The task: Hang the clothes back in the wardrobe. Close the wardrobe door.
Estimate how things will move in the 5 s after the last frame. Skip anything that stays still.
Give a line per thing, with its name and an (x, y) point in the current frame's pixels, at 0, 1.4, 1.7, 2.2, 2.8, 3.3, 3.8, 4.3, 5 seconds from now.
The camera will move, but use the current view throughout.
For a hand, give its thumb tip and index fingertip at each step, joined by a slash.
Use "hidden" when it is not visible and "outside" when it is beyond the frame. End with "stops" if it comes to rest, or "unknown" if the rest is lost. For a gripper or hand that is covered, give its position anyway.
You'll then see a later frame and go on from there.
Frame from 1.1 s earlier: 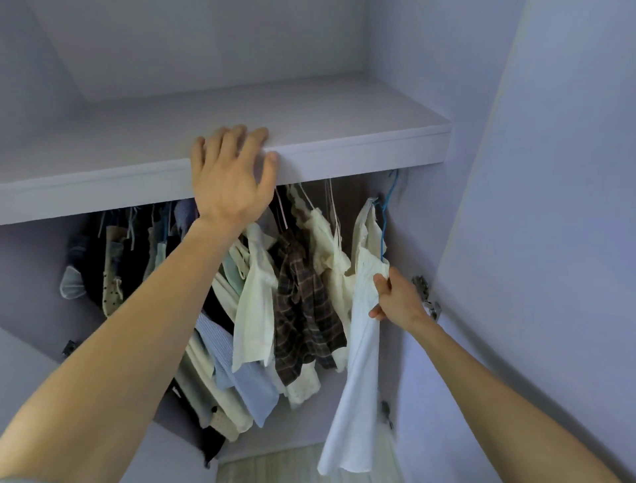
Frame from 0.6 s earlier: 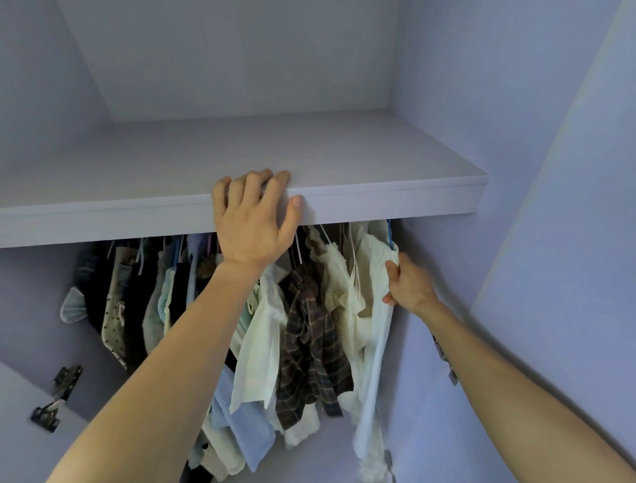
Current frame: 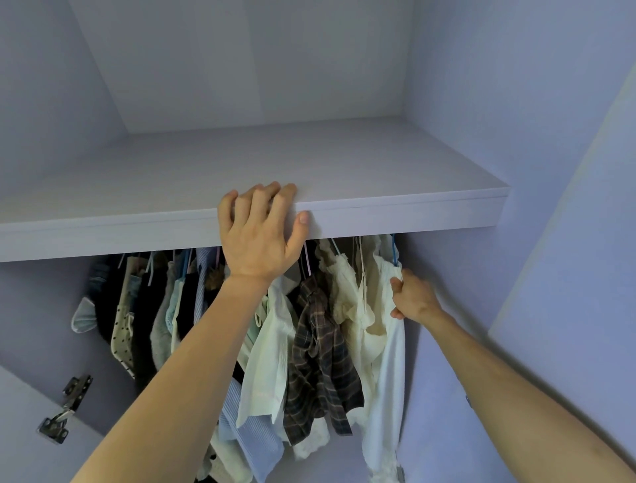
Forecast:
plain wardrobe door: (581, 319) (581, 319) (581, 319) (491, 331) (506, 386) (461, 385) (408, 229) (403, 207) (436, 190)
left hand: (296, 206)/(283, 186) (300, 478)/(291, 416) outside outside unknown
right hand: (395, 278)/(397, 283) outside/(464, 464) outside outside outside outside (347, 388)/(332, 311) (305, 303)/(291, 249) (301, 371)/(272, 324)

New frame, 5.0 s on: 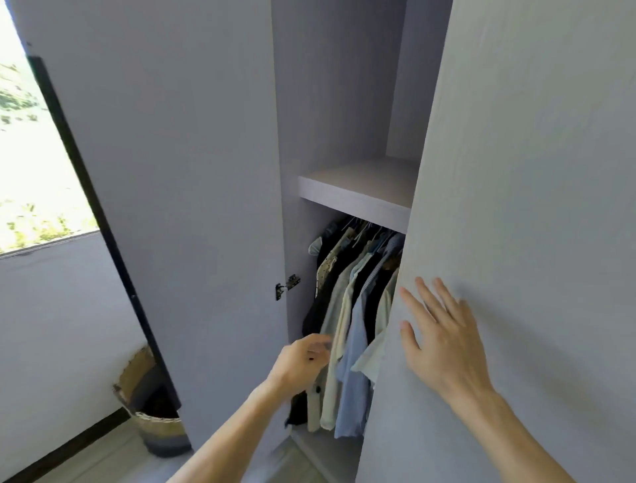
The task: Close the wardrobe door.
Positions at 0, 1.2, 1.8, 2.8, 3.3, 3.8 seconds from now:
wardrobe door with long black handle: (184, 229) (214, 206) (245, 222) (305, 171) (313, 170) (314, 178)
left hand: (324, 351)/(331, 337) (73, 260)/(82, 243) (169, 280)/(159, 219) (385, 234)/(381, 171) (396, 214)/(387, 172) (394, 219)/(388, 181)
right hand: (409, 321)/(406, 288) (88, 294)/(99, 256) (194, 340)/(204, 301) (371, 292)/(389, 263) (389, 287)/(395, 253) (396, 292)/(396, 258)

